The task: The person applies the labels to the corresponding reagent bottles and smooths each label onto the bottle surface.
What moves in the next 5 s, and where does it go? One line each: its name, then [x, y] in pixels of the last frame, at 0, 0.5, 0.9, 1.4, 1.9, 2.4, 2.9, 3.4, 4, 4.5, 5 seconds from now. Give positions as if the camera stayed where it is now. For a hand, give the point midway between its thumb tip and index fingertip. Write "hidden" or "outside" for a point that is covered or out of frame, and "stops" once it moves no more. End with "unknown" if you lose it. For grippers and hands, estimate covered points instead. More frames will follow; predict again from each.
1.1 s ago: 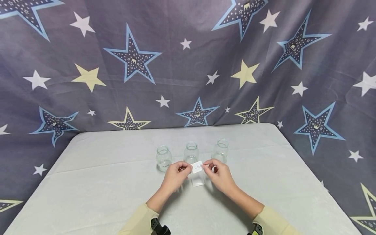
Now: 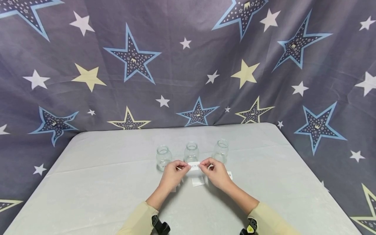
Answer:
left hand: [185, 166] [185, 165] [185, 164] [185, 164] [184, 163] [184, 162] [184, 161] [181, 157] stops
right hand: [197, 166] [196, 164] [195, 163] [195, 162] [195, 161] [195, 161] [196, 158] [193, 155] stops

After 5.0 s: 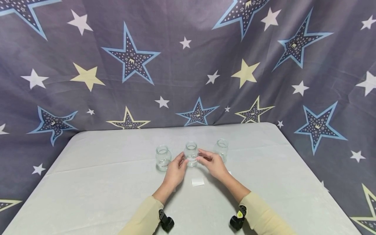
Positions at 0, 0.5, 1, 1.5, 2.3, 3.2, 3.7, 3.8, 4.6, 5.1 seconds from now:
left hand: [182, 156] [181, 157] [182, 158] [181, 162] [198, 170] [216, 174] stops
right hand: [194, 154] [194, 155] [194, 156] [196, 158] [209, 164] [225, 173] stops

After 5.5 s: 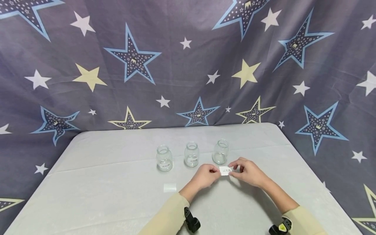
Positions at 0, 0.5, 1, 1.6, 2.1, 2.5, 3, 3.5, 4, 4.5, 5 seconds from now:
white label with handwriting: [226, 170] [223, 168] [223, 168] stops
left hand: [216, 174] [218, 172] [218, 170] [218, 168] [217, 168] [217, 168] [217, 168] [217, 168] [215, 163] [215, 163] [218, 166]

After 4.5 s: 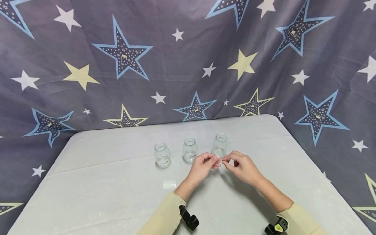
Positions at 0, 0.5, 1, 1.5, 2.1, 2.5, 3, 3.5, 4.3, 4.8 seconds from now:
white label with handwriting: [220, 159] [221, 160] [222, 162] [227, 159] [237, 155] [235, 157] [232, 158] [230, 158] [226, 157] [225, 157]
white label backing paper: hidden hidden [222, 163] [223, 163] [227, 168] [224, 171] [222, 170] stops
left hand: [214, 158] [216, 161] [217, 164] [215, 164] [218, 168] [214, 172] [212, 170] [210, 166] [221, 160] [221, 158]
right hand: [219, 162] [218, 162] [221, 161] [229, 157] [240, 152] [238, 154] [235, 156] [233, 156] [226, 156] [222, 156]

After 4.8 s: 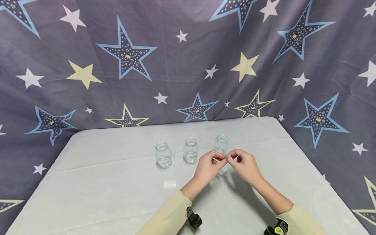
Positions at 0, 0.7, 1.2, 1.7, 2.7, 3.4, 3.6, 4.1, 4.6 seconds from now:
left hand: [222, 159] [218, 157] [216, 157] [216, 158] [216, 155] [213, 153] [211, 150] stops
right hand: [223, 156] [220, 155] [225, 154] [225, 155] [225, 153] [224, 148] stops

